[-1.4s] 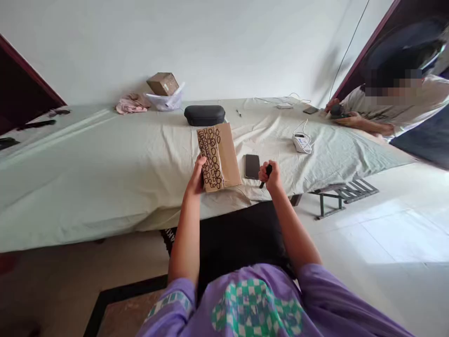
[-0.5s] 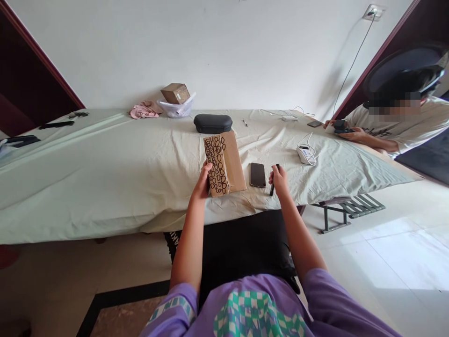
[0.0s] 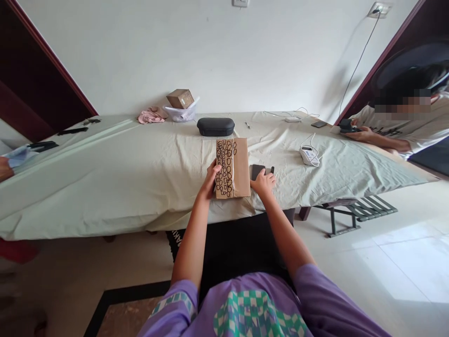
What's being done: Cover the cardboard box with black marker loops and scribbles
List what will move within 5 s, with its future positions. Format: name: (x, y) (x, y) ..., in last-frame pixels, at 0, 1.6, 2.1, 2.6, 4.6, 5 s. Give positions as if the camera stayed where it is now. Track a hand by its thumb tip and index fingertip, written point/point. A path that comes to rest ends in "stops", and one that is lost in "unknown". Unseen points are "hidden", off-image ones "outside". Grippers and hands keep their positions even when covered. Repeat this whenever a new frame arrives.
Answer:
cardboard box with black scribbles: (232, 168) hidden (233, 171) (236, 171) (239, 184) (235, 172)
black smartphone: (257, 173) (243, 168) (284, 167) (276, 183) (283, 186) (283, 186)
right hand: (250, 180)/(264, 172) (252, 156)/(230, 157) (293, 158)/(282, 163) (273, 176)/(275, 173) (259, 166)/(245, 178) (243, 185)/(257, 153)

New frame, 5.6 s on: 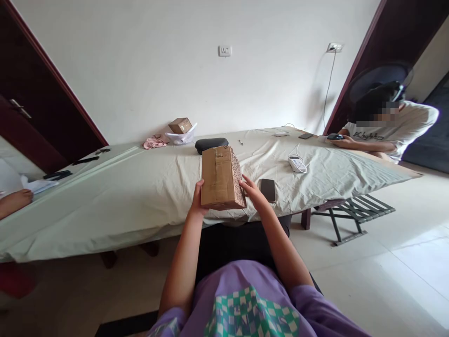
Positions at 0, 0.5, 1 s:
cardboard box with black scribbles: (222, 178) (231, 181) (231, 181)
left hand: (205, 178)/(215, 177) (211, 180)/(209, 171) (221, 191)/(215, 173)
right hand: (240, 180)/(237, 175) (253, 174)/(236, 178) (247, 178)/(241, 169)

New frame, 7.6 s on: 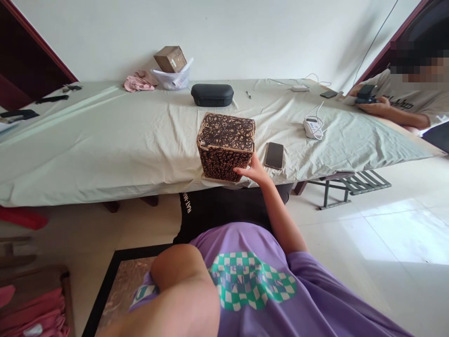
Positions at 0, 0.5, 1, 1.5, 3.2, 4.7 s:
black marker pen: hidden hidden hidden hidden (248, 138) (257, 142)
right hand: (233, 170)/(249, 135) (232, 169)/(248, 134) (232, 170)/(248, 135) (233, 172)/(247, 137) (249, 141)/(249, 141) (253, 146)/(255, 143)

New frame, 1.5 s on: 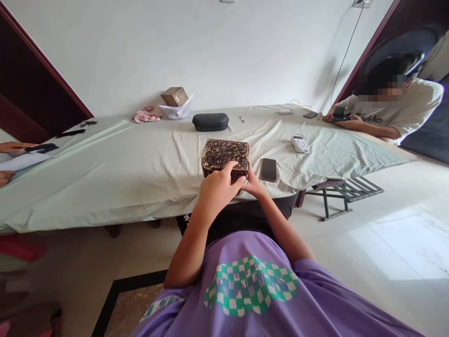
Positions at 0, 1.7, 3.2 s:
left hand: (241, 177)/(237, 164) (219, 168)/(213, 154) (217, 167)/(214, 153)
right hand: (232, 185)/(242, 155) (245, 158)/(245, 158) (249, 162)/(250, 160)

